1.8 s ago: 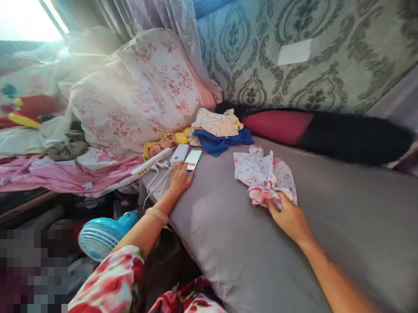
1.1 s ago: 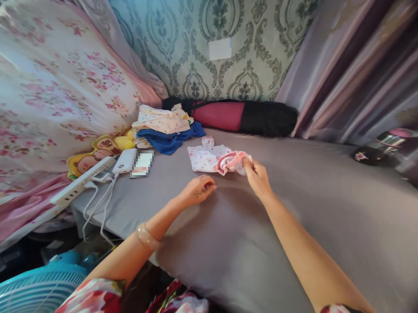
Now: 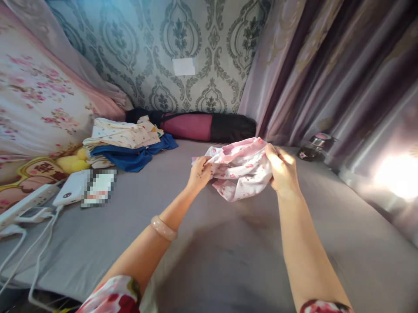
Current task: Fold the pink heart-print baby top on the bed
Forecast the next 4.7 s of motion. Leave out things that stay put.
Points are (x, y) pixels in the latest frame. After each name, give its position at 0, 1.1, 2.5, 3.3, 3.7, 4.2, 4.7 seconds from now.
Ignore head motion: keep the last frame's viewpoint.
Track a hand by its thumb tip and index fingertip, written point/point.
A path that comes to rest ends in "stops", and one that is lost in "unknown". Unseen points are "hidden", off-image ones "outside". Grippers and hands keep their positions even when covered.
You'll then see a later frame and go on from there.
pink heart-print baby top: (238, 168) (212, 145) (220, 139) (213, 206) (213, 201) (211, 197) (208, 192)
left hand: (209, 165)/(214, 161) (170, 96)/(172, 102) (172, 103)/(178, 100) (169, 137)/(173, 136) (188, 160)/(192, 158) (189, 161)/(192, 159) (188, 157)/(191, 157)
right hand: (266, 145)/(262, 151) (262, 102)/(264, 108) (269, 111)/(264, 111) (259, 138)/(257, 145) (242, 161)/(241, 162) (234, 161)/(234, 163) (230, 159)/(230, 160)

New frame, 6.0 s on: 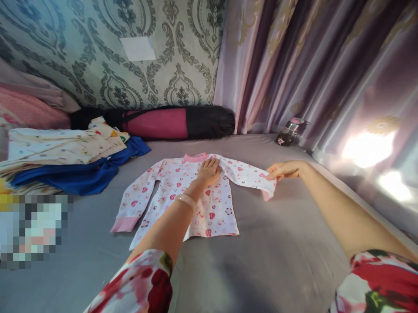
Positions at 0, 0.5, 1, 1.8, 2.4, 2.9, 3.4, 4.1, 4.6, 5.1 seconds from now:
left hand: (220, 169)/(219, 161) (224, 171)/(221, 161) (227, 177)/(223, 169) (235, 234)/(231, 232) (240, 233)/(238, 231) (160, 205)/(162, 204) (141, 221)/(139, 209) (111, 208)/(117, 207) unknown
right hand: (266, 178)/(266, 182) (269, 156)/(275, 158) (271, 159)/(269, 158) (232, 176)/(226, 177) (227, 177)/(221, 176) (201, 197)/(201, 184) (197, 166)/(200, 158) (175, 170)/(179, 161) (175, 167)/(181, 159) (156, 170)/(161, 163)

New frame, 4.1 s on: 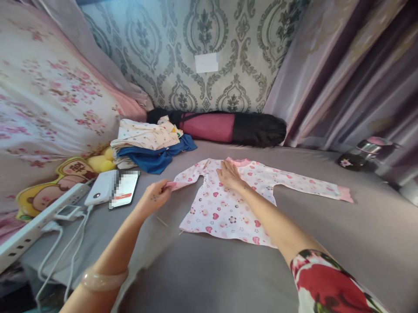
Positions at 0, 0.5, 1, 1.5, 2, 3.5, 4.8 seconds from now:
right hand: (218, 170)/(222, 163) (218, 167)/(223, 161) (202, 167)/(205, 161) (202, 167)/(205, 161) (184, 217)/(188, 213) (243, 202)/(247, 190) (286, 184)/(287, 178)

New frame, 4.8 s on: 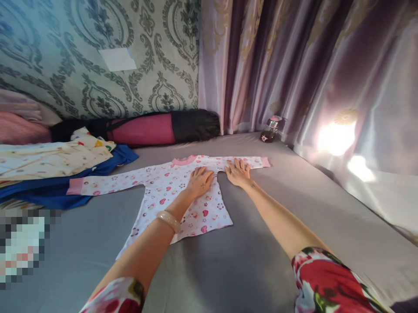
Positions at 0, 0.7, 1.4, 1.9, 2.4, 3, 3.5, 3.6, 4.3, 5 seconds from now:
left hand: (212, 176)/(213, 173) (217, 167)/(217, 163) (218, 168)/(217, 162) stops
right hand: (226, 167)/(228, 161) (226, 159)/(224, 159) (218, 156)/(216, 156) (247, 158)/(246, 157) (259, 162)/(264, 162) (252, 130)/(249, 130) (215, 128)/(213, 130) (214, 129)/(212, 131) (187, 149)/(186, 151) (165, 174)/(163, 174)

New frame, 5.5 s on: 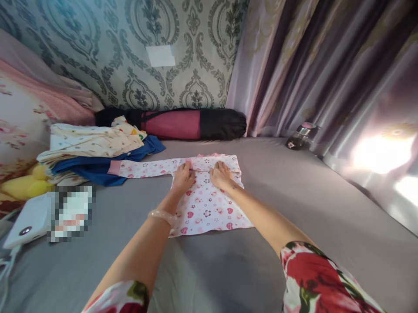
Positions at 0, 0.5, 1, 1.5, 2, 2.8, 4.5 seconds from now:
right hand: (211, 169)/(214, 165) (225, 166)/(231, 159) (221, 162)/(224, 156) (217, 161)/(220, 155) (207, 162)/(214, 155) (194, 164)/(196, 157) (239, 155)/(235, 154)

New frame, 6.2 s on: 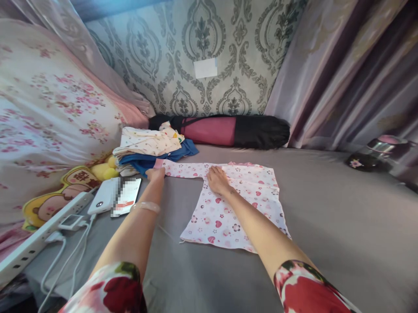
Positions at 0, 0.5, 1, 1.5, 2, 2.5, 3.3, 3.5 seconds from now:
right hand: (208, 173)/(207, 170) (208, 171)/(208, 169) (200, 173)/(207, 166) (240, 161)/(234, 160) (267, 169)/(252, 167) (253, 173)/(252, 168) (256, 171)/(259, 165) (258, 171)/(260, 167)

